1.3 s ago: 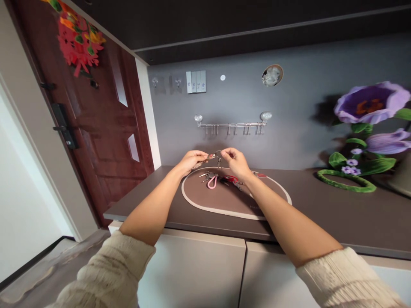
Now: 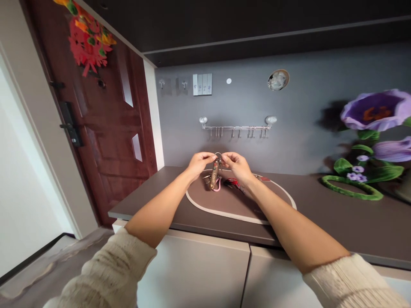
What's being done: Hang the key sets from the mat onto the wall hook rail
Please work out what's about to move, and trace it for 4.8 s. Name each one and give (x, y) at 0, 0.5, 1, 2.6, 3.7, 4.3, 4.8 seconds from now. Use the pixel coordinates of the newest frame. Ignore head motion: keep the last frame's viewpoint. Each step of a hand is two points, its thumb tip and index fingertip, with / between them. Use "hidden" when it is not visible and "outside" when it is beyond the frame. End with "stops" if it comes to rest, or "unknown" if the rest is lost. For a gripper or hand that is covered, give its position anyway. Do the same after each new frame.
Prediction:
key set with brown patterned strap: (215, 172) (212, 169) (208, 152) (208, 148) stops
key set with pink loop strap: (218, 185) (218, 185) (218, 185) (218, 185) (210, 180) (211, 170) (214, 161)
left hand: (217, 157)/(217, 157) (215, 152)/(215, 154) (199, 147)/(200, 149) (210, 163)/(212, 163) (215, 178)/(214, 180) (207, 164)/(210, 166) (209, 156)/(213, 156)
right hand: (222, 156)/(222, 157) (217, 153)/(218, 156) (213, 139)/(213, 142) (215, 143)/(214, 144) (229, 166)/(226, 165) (228, 166)/(226, 165) (225, 163)/(223, 161)

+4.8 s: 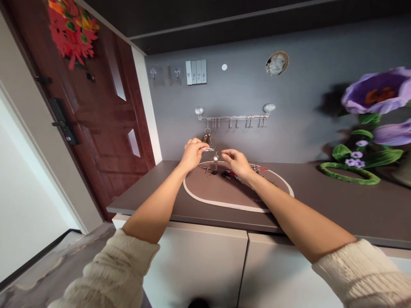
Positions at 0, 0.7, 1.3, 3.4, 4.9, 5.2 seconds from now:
key set with pink loop strap: (211, 152) (216, 150) (218, 161) (210, 140) stops
left hand: (206, 148)/(210, 148) (210, 148)/(213, 147) (219, 157)/(220, 158) (199, 144)/(201, 151) (206, 166)/(211, 166) (206, 166)/(209, 168)
right hand: (223, 154)/(221, 152) (224, 150)/(223, 151) (228, 147)/(226, 149) (213, 131)/(213, 132) (225, 161)/(223, 163) (226, 163)/(222, 165)

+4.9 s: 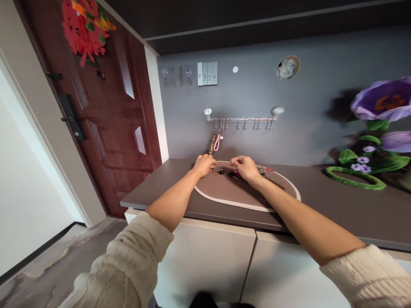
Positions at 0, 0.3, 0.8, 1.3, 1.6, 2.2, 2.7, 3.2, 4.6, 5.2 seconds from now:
bunch of silver keys: (214, 169) (214, 169) (211, 168) (214, 162) (220, 161) (225, 160) (227, 157) (228, 139) (224, 138) (224, 137)
left hand: (213, 166)/(218, 166) (213, 166)/(216, 168) (212, 162)/(213, 164) (214, 155)/(218, 157) (217, 150)/(222, 151) (224, 152)/(227, 151) (221, 150)/(223, 148) (217, 153)/(220, 153) (215, 153)/(216, 155) (218, 158)/(219, 158)
right hand: (232, 162)/(230, 164) (233, 164)/(229, 165) (232, 165)/(228, 166) (227, 163)/(225, 161) (226, 158)/(224, 157) (229, 154)/(228, 156) (230, 151)/(230, 154) (232, 134)/(232, 134) (227, 132)/(226, 132) unknown

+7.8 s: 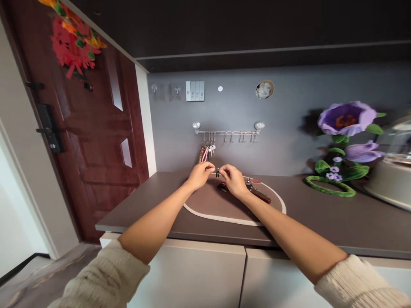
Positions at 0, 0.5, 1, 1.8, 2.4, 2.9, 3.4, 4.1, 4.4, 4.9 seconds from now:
black-headed key set: (217, 173) (222, 159) (217, 145) stops
left hand: (213, 169)/(215, 169) (210, 168)/(212, 171) (210, 168)/(211, 172) (210, 169)/(211, 172) (211, 171)/(213, 173) (215, 176)/(216, 176) (215, 181)/(216, 183) (215, 179)/(216, 180) (217, 174)/(217, 176) (218, 171)/(218, 173)
right hand: (222, 170)/(220, 173) (225, 154)/(224, 157) (219, 143)/(218, 142) (218, 144)/(217, 144) (219, 145)/(217, 146) (227, 146)/(225, 147) (232, 173)/(229, 173) (229, 178)/(225, 178) (227, 178)/(224, 177) (225, 176)/(223, 176)

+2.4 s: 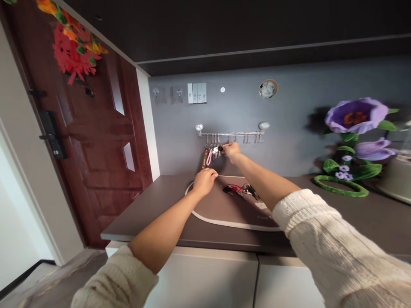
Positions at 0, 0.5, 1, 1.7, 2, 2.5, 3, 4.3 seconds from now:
black-headed keys on small ring: (227, 189) (227, 189) (227, 189) (226, 189) (228, 187) (227, 182) (232, 181) (232, 147)
left hand: (216, 174)/(218, 176) (220, 179)/(221, 178) (221, 184)/(221, 186) (221, 181)/(221, 183) (222, 177)/(223, 179) (224, 174)/(224, 175) (229, 175)/(228, 175) (224, 172)/(225, 175)
right hand: (223, 146)/(221, 148) (232, 148)/(229, 149) (237, 175)/(234, 175) (235, 181)/(230, 181) (233, 181)/(229, 180) (231, 179)/(229, 178) (234, 176)/(233, 178) (234, 145)/(233, 144)

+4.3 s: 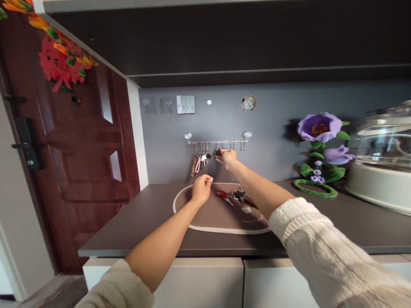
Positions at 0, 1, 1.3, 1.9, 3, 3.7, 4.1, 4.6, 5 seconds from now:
large silver ring with key: hidden hidden hidden hidden (229, 193) (228, 189) (230, 184) (230, 161) (226, 153)
left hand: (212, 178)/(213, 181) (211, 179)/(213, 182) (213, 182)/(214, 185) (216, 180)/(217, 180) (219, 188)/(220, 189) (225, 187)/(226, 188) (222, 184)/(224, 187) (218, 181)/(219, 185) (219, 180)/(220, 184)
right hand: (221, 153)/(219, 151) (220, 155)/(220, 154) (221, 155)/(220, 155) (227, 175)/(227, 177) (231, 193)/(230, 197) (230, 184)/(231, 188) (232, 178)/(231, 181) (230, 156)/(230, 159) (226, 148)/(226, 150)

